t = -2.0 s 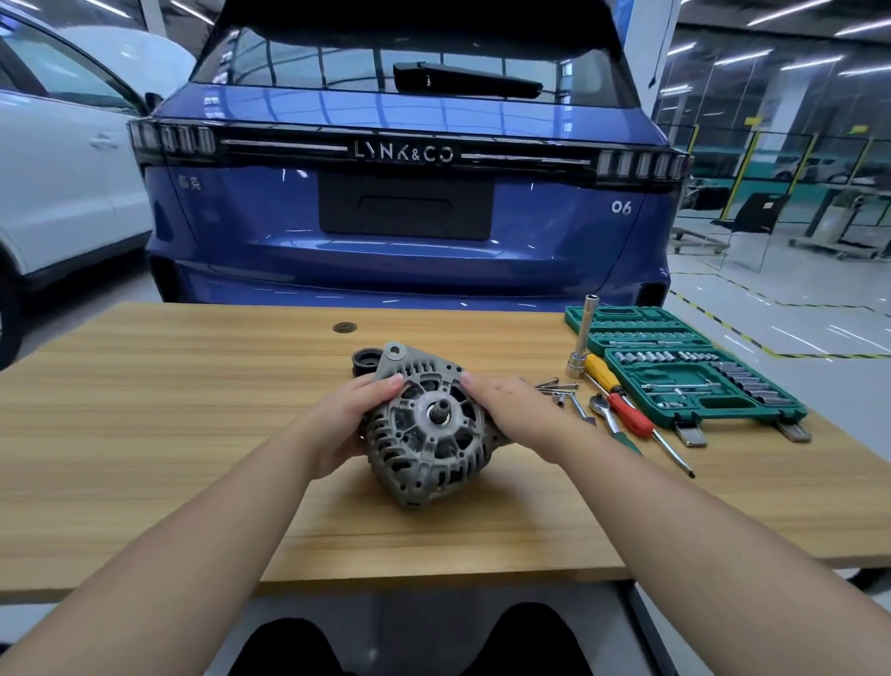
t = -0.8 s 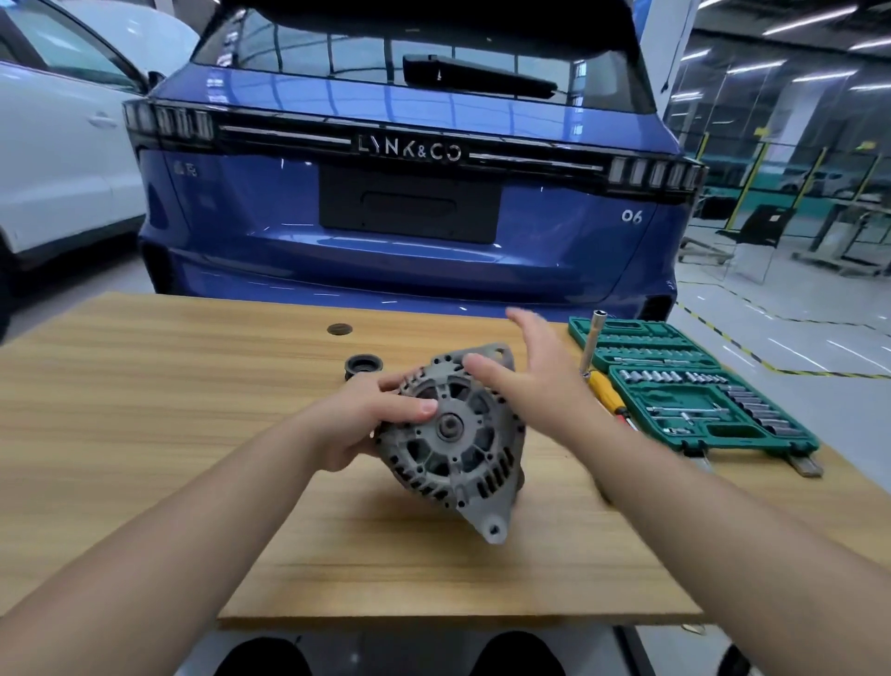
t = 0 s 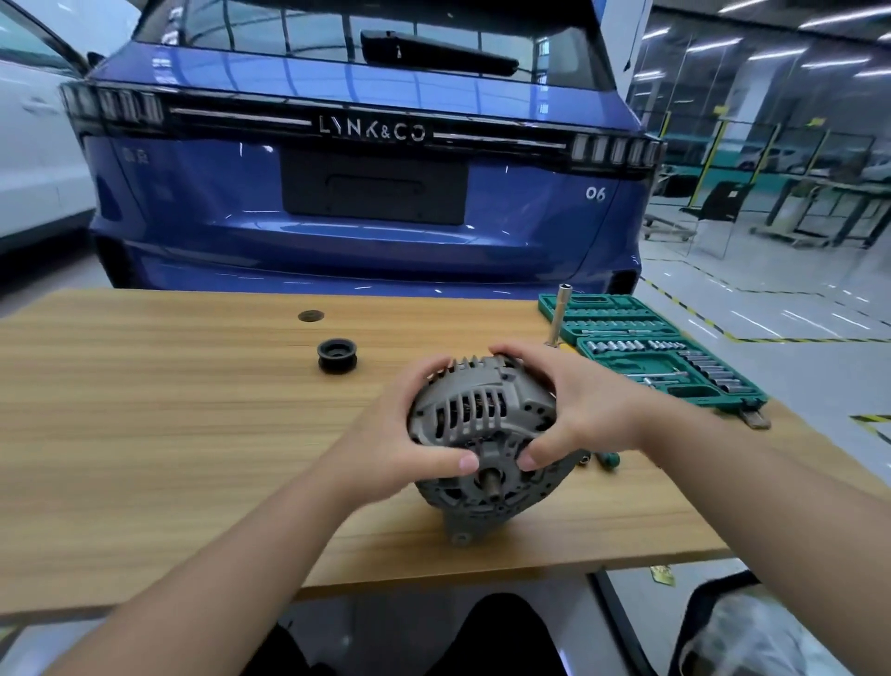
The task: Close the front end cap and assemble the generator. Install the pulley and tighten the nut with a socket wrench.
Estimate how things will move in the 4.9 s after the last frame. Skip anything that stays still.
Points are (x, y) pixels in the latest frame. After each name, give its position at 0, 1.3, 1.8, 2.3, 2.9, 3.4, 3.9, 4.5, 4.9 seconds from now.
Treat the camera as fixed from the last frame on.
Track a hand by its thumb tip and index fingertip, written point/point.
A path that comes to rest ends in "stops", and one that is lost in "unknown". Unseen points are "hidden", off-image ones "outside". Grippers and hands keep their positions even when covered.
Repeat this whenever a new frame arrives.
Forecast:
grey metal alternator: (484, 443) (424, 428) (420, 427) (409, 435) (397, 432) (410, 451) stops
black pulley: (337, 355) (337, 355) (337, 355) (337, 355) (337, 355) (339, 356) (331, 319) (441, 356) (447, 382)
left hand: (478, 473)/(461, 359) (471, 380)/(446, 363) (447, 366)/(427, 380) (423, 363)/(388, 403) (340, 375)/(348, 391) (352, 380)/(333, 344) (356, 319)/(319, 336) (472, 402)/(452, 272) (456, 417)/(455, 313)
right hand: (518, 466)/(482, 351) (472, 389)/(450, 397) (475, 382)/(439, 428) (447, 376)/(428, 416) (488, 375)/(455, 419) (495, 377)/(469, 417) (503, 377)/(472, 414) (437, 352)/(435, 296) (427, 407)/(420, 380)

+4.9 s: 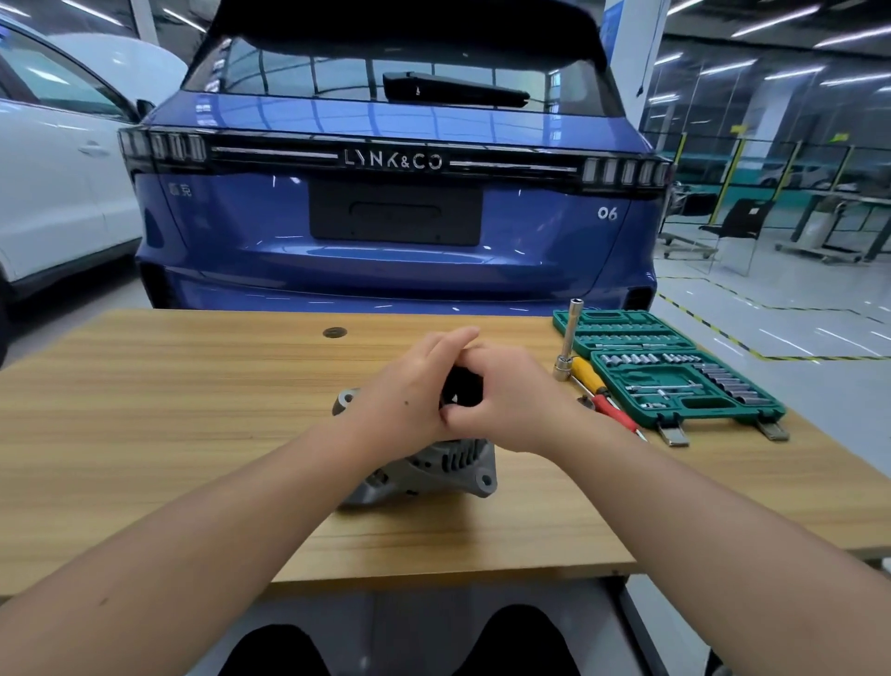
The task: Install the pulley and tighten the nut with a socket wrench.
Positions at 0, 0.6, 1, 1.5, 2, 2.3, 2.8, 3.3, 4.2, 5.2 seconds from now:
black pulley: (462, 387) (443, 393) (450, 390) (449, 392) (449, 387) (447, 386) (441, 391) stops
silver hex nut: (507, 383) (507, 383) (507, 383) (507, 383) (490, 374) (477, 367) (451, 353) hidden hidden (442, 392)
left hand: (471, 421)/(469, 324) (451, 439)/(446, 349) (465, 420)/(456, 351) (459, 419)/(447, 356) (466, 419)/(451, 353) (466, 417)/(453, 353) (461, 427)/(455, 376) (464, 425)/(447, 381) stops
right hand: (444, 410)/(437, 385) (434, 402)/(418, 365) (436, 401)/(421, 367) (559, 345)/(547, 346) (510, 386)/(506, 384) (502, 393)/(499, 393) (452, 359)/(438, 342) (446, 395)/(436, 395) (445, 391)/(445, 392) (447, 378)/(441, 388)

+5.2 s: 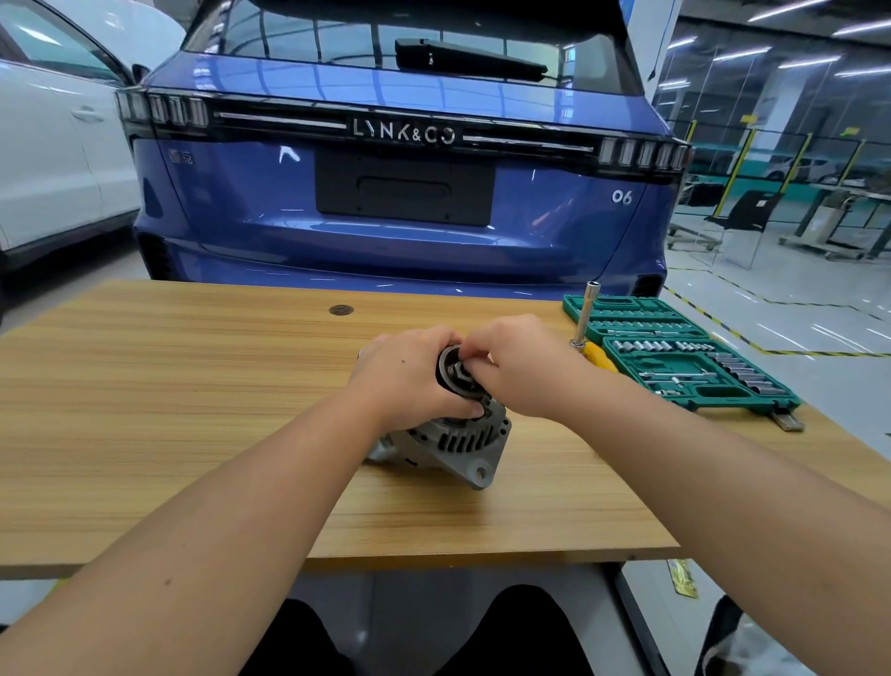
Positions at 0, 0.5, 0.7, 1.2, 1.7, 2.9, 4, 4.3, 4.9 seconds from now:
socket wrench with extension bar: (585, 316) (585, 316) (585, 316) (585, 316) (585, 316) (585, 316) (585, 316) (587, 305) (553, 288)
right hand: (468, 356)/(459, 366) (455, 361)/(468, 370) (449, 360)/(482, 373) (463, 372)/(447, 367) (462, 371)/(461, 376) (457, 361)/(476, 373) (535, 317)/(544, 304) (570, 319)/(586, 317) (544, 266)/(546, 267)

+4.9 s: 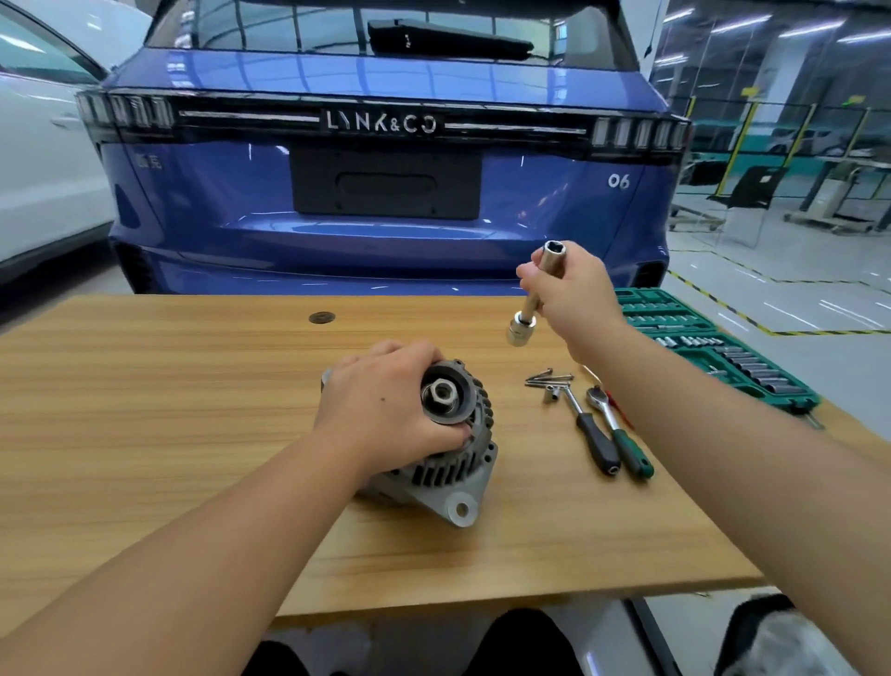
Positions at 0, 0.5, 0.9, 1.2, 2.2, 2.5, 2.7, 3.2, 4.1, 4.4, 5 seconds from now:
left hand: (475, 424)/(444, 376) (469, 423)/(444, 375) (484, 423)/(452, 368) (470, 385)/(469, 352) (471, 391)/(461, 361) (470, 390)/(463, 359) (472, 390)/(464, 357) (470, 391)/(463, 360) (471, 391)/(461, 361) (470, 391)/(461, 366) (473, 432)/(452, 380)
right hand: (529, 267)/(531, 267) (465, 332)/(461, 305) (448, 330)/(445, 307) (450, 327)/(461, 320) (484, 323)/(486, 310) (456, 331)/(495, 310) (480, 315)/(492, 304) (471, 320)/(489, 309) (454, 303)/(528, 319) (458, 283)/(480, 339) (474, 299)/(485, 346)

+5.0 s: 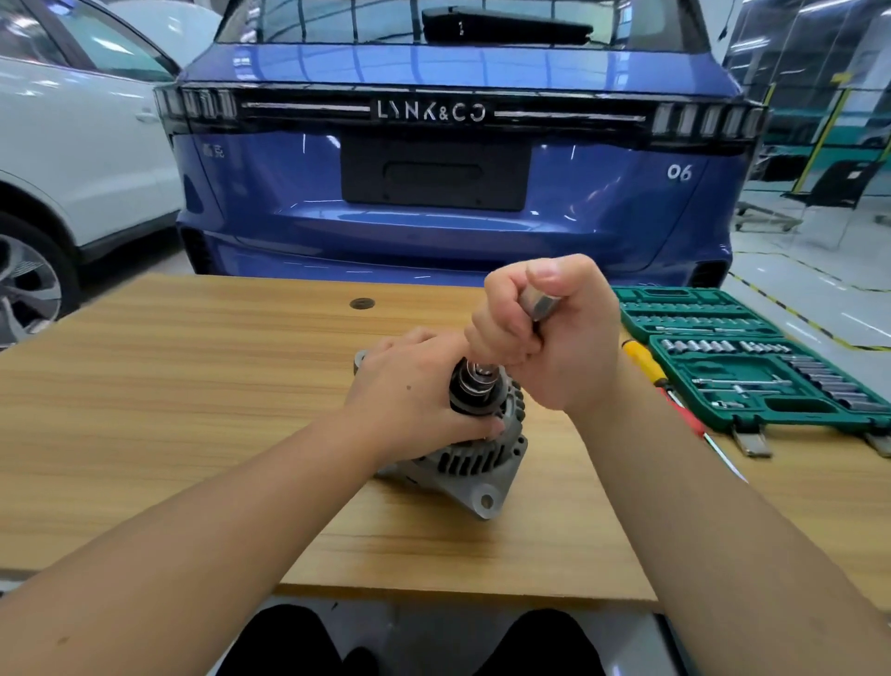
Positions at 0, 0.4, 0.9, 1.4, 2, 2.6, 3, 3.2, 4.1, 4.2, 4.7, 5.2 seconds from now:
socket wrench with extension bar: (507, 340) (491, 344) (502, 332) (496, 337) (492, 336) (592, 303) (606, 333) (596, 314) (483, 330) (485, 328) (494, 334) (486, 338)
left hand: (502, 422)/(485, 369) (499, 417)/(474, 385) (504, 418)/(481, 368) (504, 412)/(486, 369) (496, 404)/(479, 371) (510, 414)/(479, 352) (511, 402)/(479, 347) (512, 420)/(472, 350) (502, 421)/(478, 375) (495, 423)/(480, 370) (482, 435)/(497, 364) (490, 431)/(492, 370)
right hand: (508, 281)/(518, 331) (507, 271)/(500, 336) (497, 275)/(524, 324) (519, 265)/(509, 329) (524, 261)/(496, 328) (628, 210)/(614, 266) (635, 255)/(621, 292) (638, 233)/(622, 274) (483, 271)/(513, 311) (489, 267)/(514, 312) (487, 281)/(448, 334) (502, 276)/(509, 328)

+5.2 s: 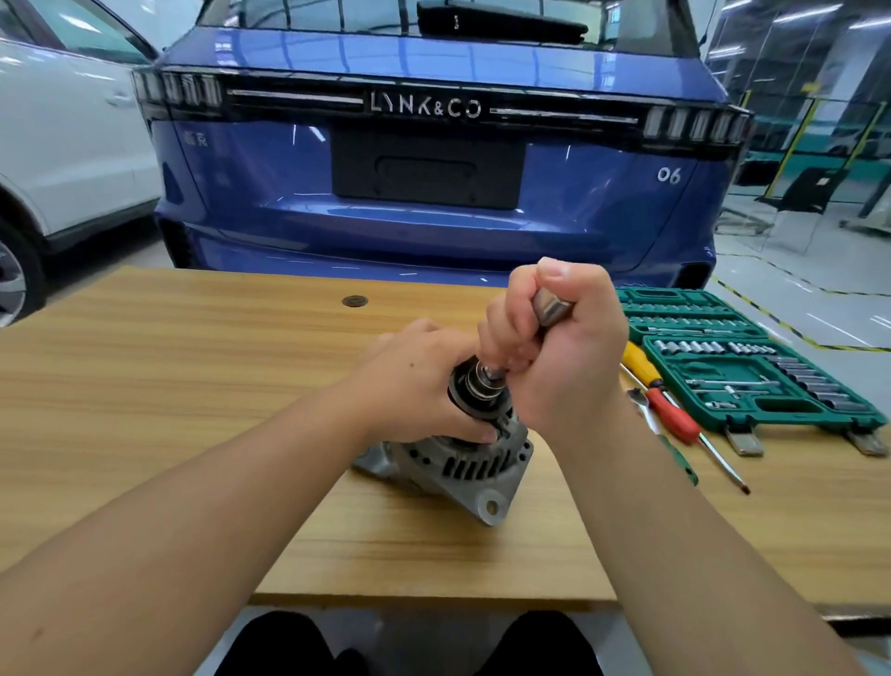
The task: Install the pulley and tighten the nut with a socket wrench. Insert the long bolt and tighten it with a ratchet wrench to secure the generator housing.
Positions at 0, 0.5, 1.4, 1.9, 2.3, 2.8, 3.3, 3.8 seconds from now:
grey metal alternator: (461, 459) (454, 460) (472, 460) (472, 460) (451, 427) (448, 430) (444, 432) (440, 435)
socket wrench with extension bar: (514, 344) (512, 342) (609, 333) (616, 331) (623, 329) stops
left hand: (500, 435)/(500, 372) (505, 432)/(496, 378) (514, 425)/(495, 363) (525, 429)/(496, 361) (408, 374)/(332, 391) (424, 355)/(426, 395) (409, 369)/(405, 370) (417, 371)/(388, 401)
right hand: (526, 279)/(533, 333) (533, 268)/(524, 334) (618, 268)/(610, 293) (591, 263)/(594, 267) (468, 349)/(451, 401) (479, 347)/(454, 385) (494, 351)/(472, 359) (480, 380)/(457, 401)

